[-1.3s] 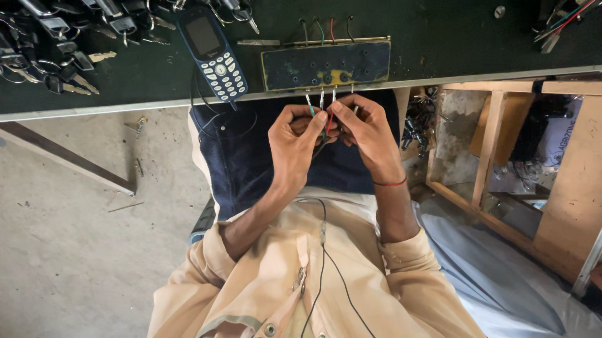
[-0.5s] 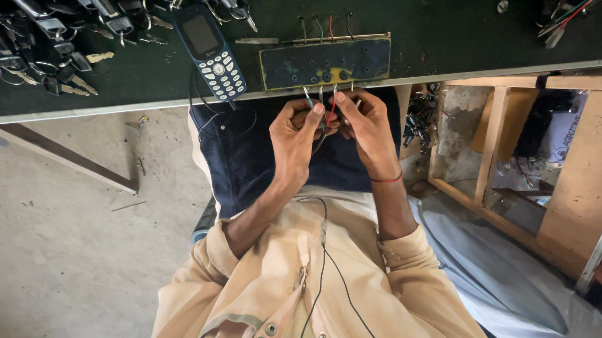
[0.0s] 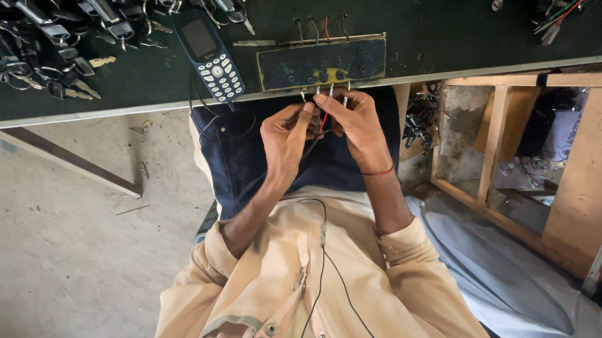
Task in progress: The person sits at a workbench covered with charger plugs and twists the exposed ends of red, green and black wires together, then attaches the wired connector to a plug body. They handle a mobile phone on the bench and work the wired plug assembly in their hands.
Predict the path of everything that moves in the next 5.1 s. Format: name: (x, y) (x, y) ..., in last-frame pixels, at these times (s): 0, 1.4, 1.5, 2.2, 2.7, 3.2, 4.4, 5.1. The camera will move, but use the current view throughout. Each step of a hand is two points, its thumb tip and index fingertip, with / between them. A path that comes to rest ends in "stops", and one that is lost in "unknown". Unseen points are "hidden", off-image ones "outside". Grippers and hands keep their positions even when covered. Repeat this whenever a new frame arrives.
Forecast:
black ignition switch with key and wired cable: (318, 137) (327, 159) (325, 159) (313, 161) (327, 154) (354, 194) (336, 189) (337, 189)
left hand: (310, 104)/(316, 109) (330, 139)/(335, 145) (329, 140)/(334, 145) (318, 154)/(322, 160) (332, 141)/(340, 147) (351, 191)/(344, 184) (386, 205)/(384, 191) (377, 202)/(383, 193)
right hand: (321, 95)/(318, 99) (351, 136)/(344, 140) (348, 132)/(341, 139) (329, 125)/(323, 137) (307, 166)/(303, 157) (383, 200)/(390, 189) (410, 198)/(415, 196) (405, 188)/(405, 204)

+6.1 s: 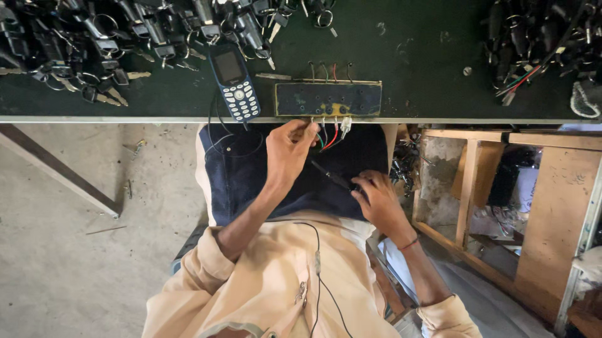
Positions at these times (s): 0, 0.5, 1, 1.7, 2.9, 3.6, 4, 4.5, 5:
black ignition switch with key and wired cable: (331, 176) (329, 184) (335, 190) (295, 259) (286, 248) (291, 249) (295, 247) (279, 214) (318, 182)
left hand: (317, 126)/(314, 131) (320, 160)/(326, 160) (327, 179)/(334, 176) outside/(359, 329) (335, 314)/(348, 317) (331, 324)/(339, 319) (340, 312)/(349, 314) (334, 248)/(342, 246) (324, 177)/(331, 174)
right hand: (355, 195)/(355, 181) (355, 170)/(340, 151) (353, 189)/(347, 184) (406, 329)/(405, 307) (410, 317)/(401, 302) (406, 314)/(397, 301) (398, 308)/(387, 294) (364, 300)/(367, 273) outside/(401, 333)

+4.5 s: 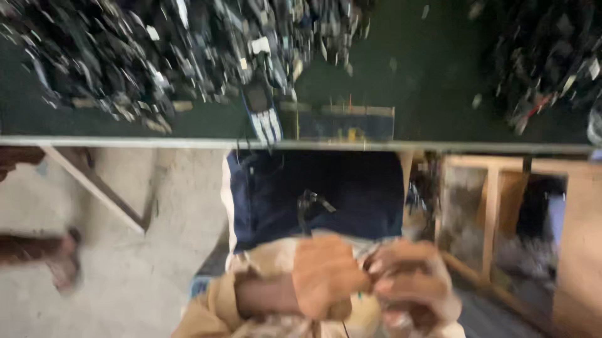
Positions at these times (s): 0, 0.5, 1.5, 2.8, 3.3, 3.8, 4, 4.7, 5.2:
black ignition switch with key and wired cable: (307, 228) (340, 203) (327, 184) (325, 165) (329, 170) (330, 175) (328, 175) (335, 176) (332, 173)
left hand: (356, 262)/(364, 260) (346, 198)/(353, 195) (323, 164)/(332, 173) (318, 148)/(325, 152) (324, 154)/(331, 157) (327, 158)/(334, 160) (326, 155)/(334, 158) (331, 156)/(341, 161) (326, 152)/(336, 158)
right hand: (386, 309)/(388, 284) outside unknown

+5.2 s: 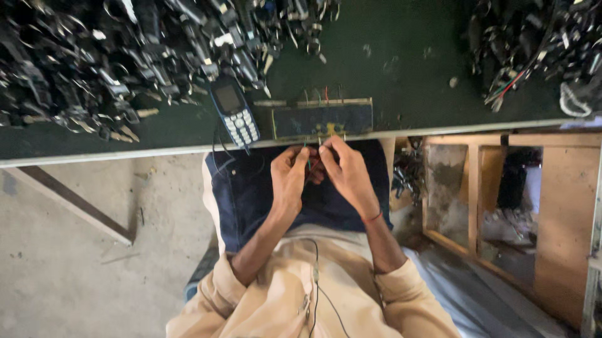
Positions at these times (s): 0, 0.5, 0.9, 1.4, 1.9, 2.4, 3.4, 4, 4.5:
black ignition switch with key and wired cable: (313, 169) (313, 172) (312, 173) (309, 178) (308, 180) (306, 179) (302, 177) (320, 196) (329, 198)
left hand: (305, 149)/(316, 153) (306, 149)/(317, 153) (308, 151)/(319, 155) (304, 150)/(315, 154) (304, 150)/(315, 154) (303, 149)/(314, 153) (302, 141)/(312, 146) (288, 147)/(288, 141) (329, 151)/(323, 141)
right hand: (322, 149)/(326, 152) (322, 149)/(325, 151) (322, 150)/(325, 152) (325, 188)/(320, 181) (304, 185)/(302, 180) (302, 184)/(303, 182) (305, 188)/(288, 185) (363, 205)/(365, 194) (363, 209)/(366, 197)

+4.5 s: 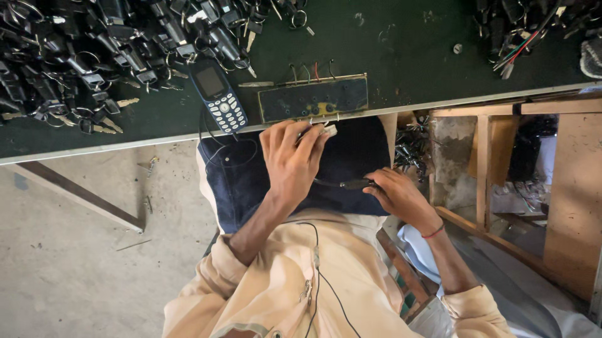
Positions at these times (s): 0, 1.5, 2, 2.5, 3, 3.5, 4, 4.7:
black ignition switch with key and wired cable: (329, 184) (325, 172) (326, 173) (326, 174) (327, 173) (324, 167) (332, 174) (348, 184)
left hand: (326, 136)/(319, 126) (310, 129)/(309, 112) (309, 129)/(312, 113) (311, 128)/(315, 116) (310, 129)/(315, 116) (324, 158)/(321, 150) (317, 153)/(316, 150) (342, 179)/(331, 160)
right hand: (365, 192)/(369, 180) (324, 131)/(317, 137) (327, 127)/(318, 134) (339, 126)/(331, 139) (339, 120)/(330, 132) (347, 124)/(337, 135) (379, 177)/(371, 162) (397, 187)/(395, 173)

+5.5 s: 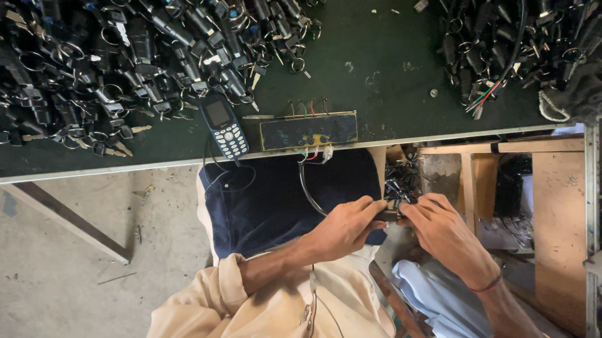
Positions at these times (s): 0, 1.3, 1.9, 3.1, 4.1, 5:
black ignition switch with key and wired cable: (325, 214) (324, 212) (320, 209) (333, 217) (327, 234) (323, 246)
left hand: (380, 228)/(385, 206) (383, 230)/(390, 205) (363, 231)/(379, 202) (335, 226)/(319, 205) (319, 233)/(336, 185) (303, 250)/(326, 212)
right hand: (414, 225)/(405, 208) (410, 222)/(406, 212) (393, 208)/(389, 221) (371, 234)/(357, 228) (337, 236)/(332, 224) (332, 255)/(344, 244)

